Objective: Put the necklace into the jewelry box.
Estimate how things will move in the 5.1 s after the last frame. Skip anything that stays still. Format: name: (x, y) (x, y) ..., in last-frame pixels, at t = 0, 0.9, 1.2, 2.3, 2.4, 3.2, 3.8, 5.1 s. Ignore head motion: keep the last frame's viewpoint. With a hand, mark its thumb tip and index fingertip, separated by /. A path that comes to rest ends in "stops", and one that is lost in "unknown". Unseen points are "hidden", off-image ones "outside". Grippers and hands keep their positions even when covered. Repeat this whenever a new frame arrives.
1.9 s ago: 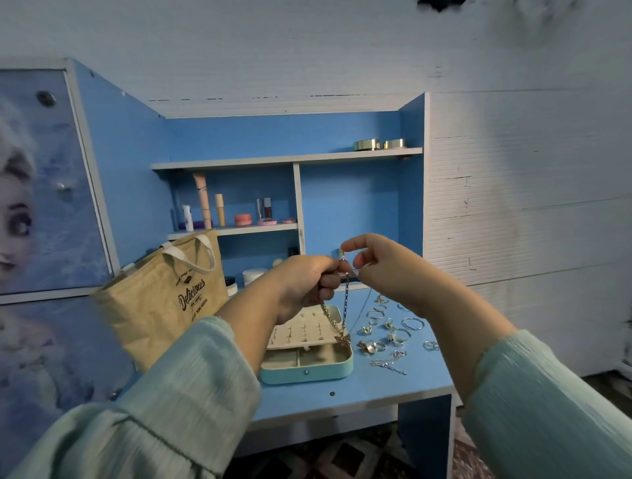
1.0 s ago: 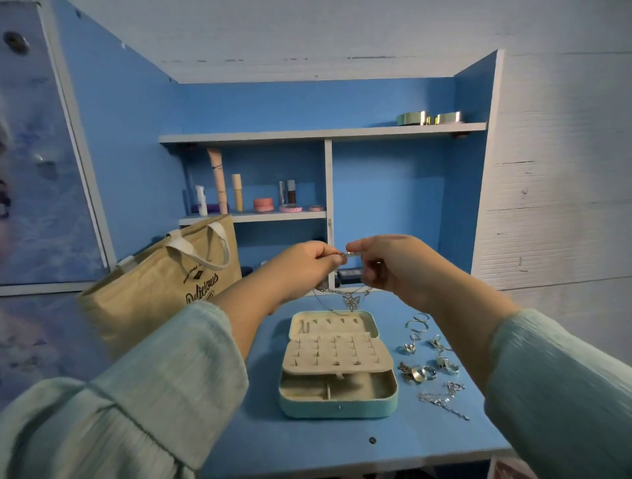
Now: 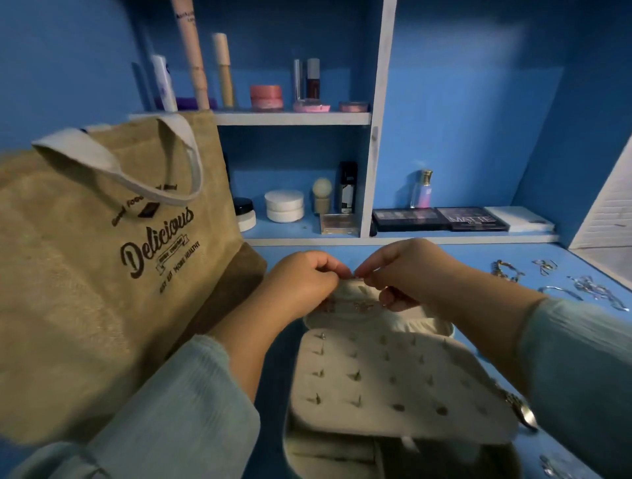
gold necklace with ornate pendant: (359, 306) (363, 311) (363, 309) (367, 308) (368, 308) (368, 307) (366, 306) (352, 293)
left hand: (334, 273)/(355, 274) (340, 281)/(338, 270) (338, 276)/(334, 267) (341, 275)/(339, 267) (340, 274)/(340, 267) (340, 273)/(346, 264) (336, 271)/(346, 267) (344, 282)/(341, 292)
right hand: (371, 279)/(356, 275) (356, 278)/(343, 278) (359, 274)/(351, 277) (358, 282)/(355, 283) (355, 283)/(354, 282) (360, 279)/(344, 281) (360, 283)/(355, 286) (379, 303)/(358, 306)

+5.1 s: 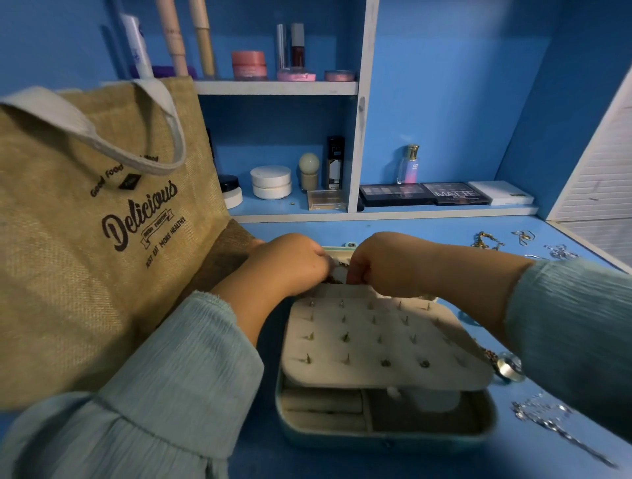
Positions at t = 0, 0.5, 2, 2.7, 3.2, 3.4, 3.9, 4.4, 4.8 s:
gold necklace with ornate pendant: (341, 265) (333, 276) (345, 273) (336, 275) stops
short gold link chain: (486, 241) (486, 241) (486, 241) (486, 241) (486, 241) (483, 246) (481, 245) (495, 223) (531, 194)
left hand: (332, 254)/(330, 265) (329, 252)/(333, 260) (321, 254)/(333, 275) (435, 237)/(444, 249) (484, 228)/(476, 232) (491, 232)/(469, 235) (478, 225)/(470, 232) (494, 196)/(496, 203) (523, 152)/(521, 168)
right hand: (366, 272)/(346, 277) (374, 264)/(341, 275) (384, 268)/(350, 284) (536, 237)/(521, 240) (522, 229)/(506, 231) (503, 231)/(499, 235) (497, 225)/(489, 227) (494, 211)/(489, 210) (548, 171)/(546, 176)

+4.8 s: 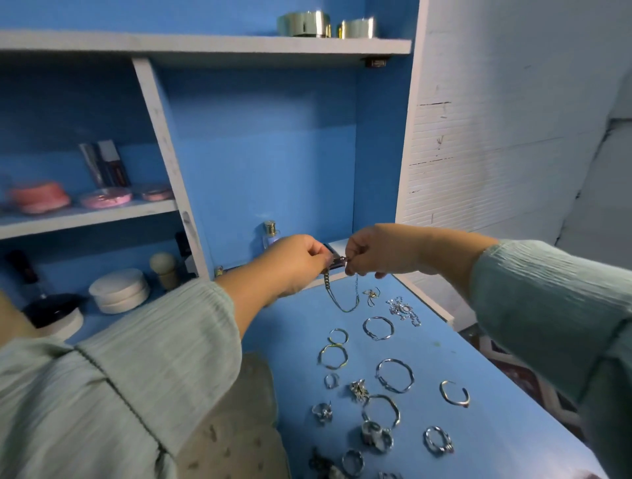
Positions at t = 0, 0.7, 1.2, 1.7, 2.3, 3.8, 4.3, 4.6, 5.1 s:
short gold link chain: (341, 288) (316, 338) (259, 372) (197, 381) (185, 372) (211, 400) stops
left hand: (329, 251)/(328, 268) (282, 297)/(301, 318) (219, 335)/(222, 362) (173, 335)/(198, 336) (172, 364)/(178, 356) (181, 383)/(199, 376) (180, 379)/(196, 369) (182, 377)/(185, 387) (183, 374)/(188, 377)
right hand: (351, 264)/(349, 270) (360, 302)/(363, 315) (306, 355)/(311, 371) (217, 359)/(214, 362) (207, 331)/(208, 340) (209, 359)/(194, 366) (212, 358)/(198, 364) (213, 360)/(199, 368) (210, 364)/(192, 368)

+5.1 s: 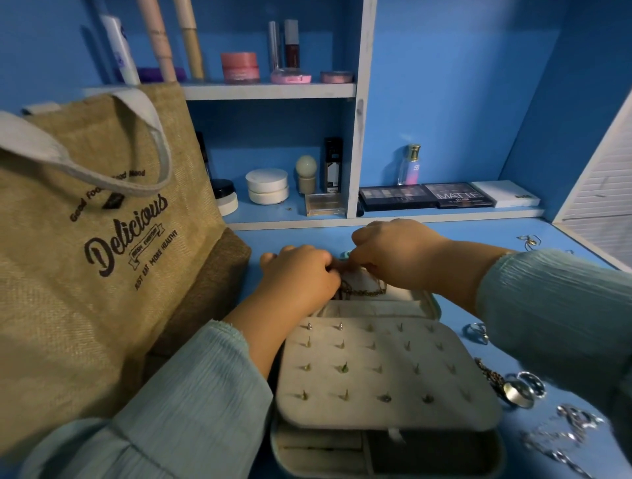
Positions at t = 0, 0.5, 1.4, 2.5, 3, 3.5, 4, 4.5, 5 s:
left hand: (337, 260)/(334, 267) (343, 266)/(344, 274) (348, 277)/(366, 277) (348, 283)/(366, 291) (346, 279)/(366, 294) (382, 268)/(394, 283) (443, 284)/(446, 298) (531, 250)/(532, 259) (570, 248)/(562, 242)
right hand: (362, 257)/(340, 260) (365, 265)/(358, 269) (383, 286)/(382, 303) (387, 284)/(380, 291) (391, 293)/(375, 292) (418, 276)/(430, 281) (563, 261)/(565, 267) (614, 260)/(602, 261) (602, 257)/(578, 251)

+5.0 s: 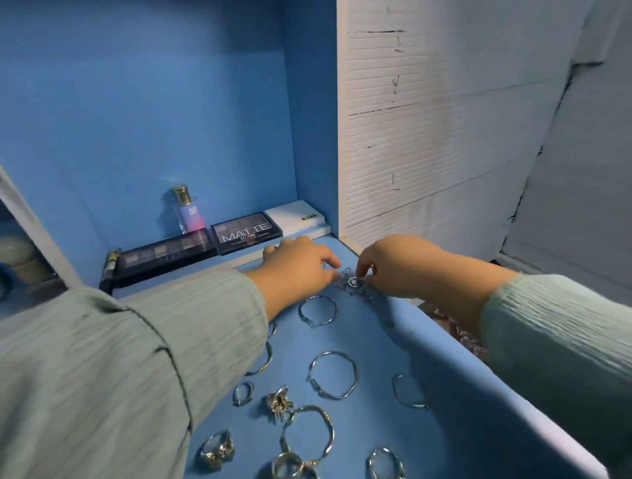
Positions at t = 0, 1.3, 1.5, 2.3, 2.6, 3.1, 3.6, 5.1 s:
silver necklace with round pendant: (353, 283) (289, 253) (221, 265) outside outside outside hidden outside
left hand: (343, 268)/(341, 260) (255, 197)/(256, 221) (163, 200)/(176, 233) unknown
right hand: (365, 272)/(352, 268) (310, 201)/(297, 221) (237, 197)/(217, 218) (58, 345)/outside (23, 424)/(12, 420) outside unknown

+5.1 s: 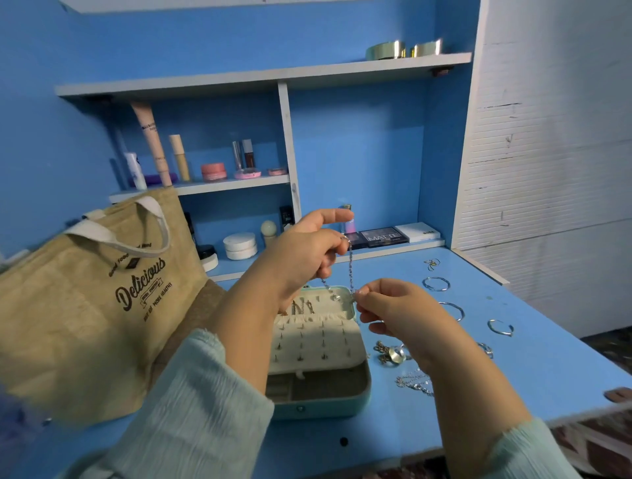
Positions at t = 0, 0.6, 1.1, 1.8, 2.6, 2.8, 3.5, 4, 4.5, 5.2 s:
silver necklace with round pendant: (347, 281) (336, 299) (327, 294) (318, 282) (330, 313) (331, 316) (331, 318) (331, 317) (326, 308) (322, 305)
left hand: (336, 240)/(358, 219) (335, 239)/(357, 218) (328, 234)/(346, 213) (312, 235)/(321, 226) (312, 284)/(317, 281) (311, 284)/(317, 280) (306, 289)/(314, 286) (308, 299)/(304, 299) (315, 296)/(324, 292) (320, 314)/(320, 311)
right hand: (356, 291)/(352, 302) (350, 263)/(344, 278) (339, 259)/(335, 270) (325, 245)/(323, 255) (329, 284)/(332, 290) (335, 287)/(338, 290) (333, 290)/(337, 291) (330, 298)/(335, 296) (323, 316)/(339, 310) (328, 318)/(331, 309)

